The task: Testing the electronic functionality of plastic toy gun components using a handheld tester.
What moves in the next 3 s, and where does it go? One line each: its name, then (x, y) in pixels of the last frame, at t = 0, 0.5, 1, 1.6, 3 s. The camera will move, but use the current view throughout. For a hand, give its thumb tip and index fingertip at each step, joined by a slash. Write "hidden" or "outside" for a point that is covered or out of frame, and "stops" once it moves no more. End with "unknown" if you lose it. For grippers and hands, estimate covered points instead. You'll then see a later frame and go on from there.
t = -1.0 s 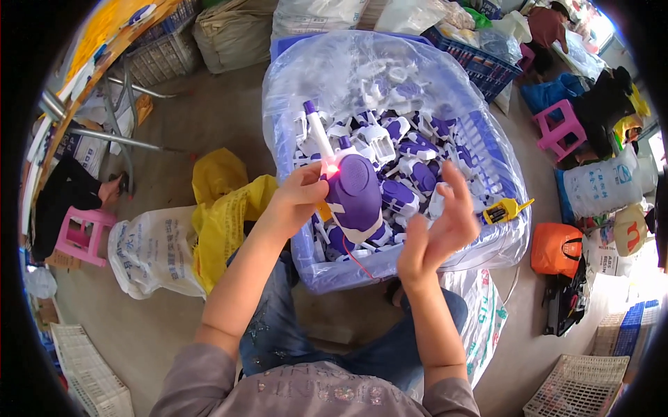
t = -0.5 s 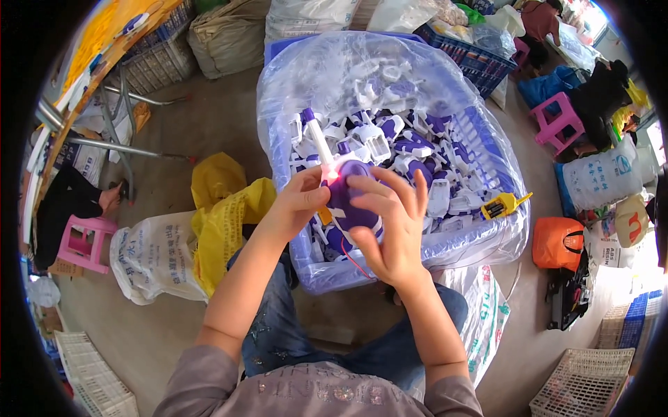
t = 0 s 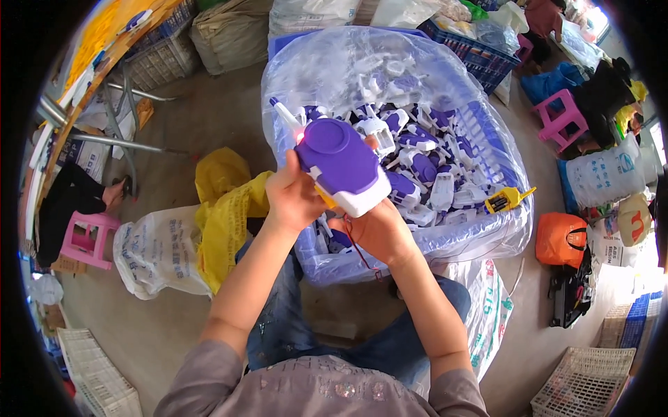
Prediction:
purple and white toy gun: (339, 162) (228, 150) hidden hidden hidden
yellow handheld tester with red wire: (327, 198) (322, 193) (428, 141) (474, 141) (359, 200)
left hand: (285, 149)/(335, 138) (182, 164)/(225, 118) (263, 213)/(258, 212) (383, 193)/(392, 178) (354, 143)/(372, 159)
right hand: (364, 193)/(340, 179) (332, 197)/(340, 196) (429, 155)/(433, 148) (484, 151)/(473, 146) (366, 181)/(375, 182)

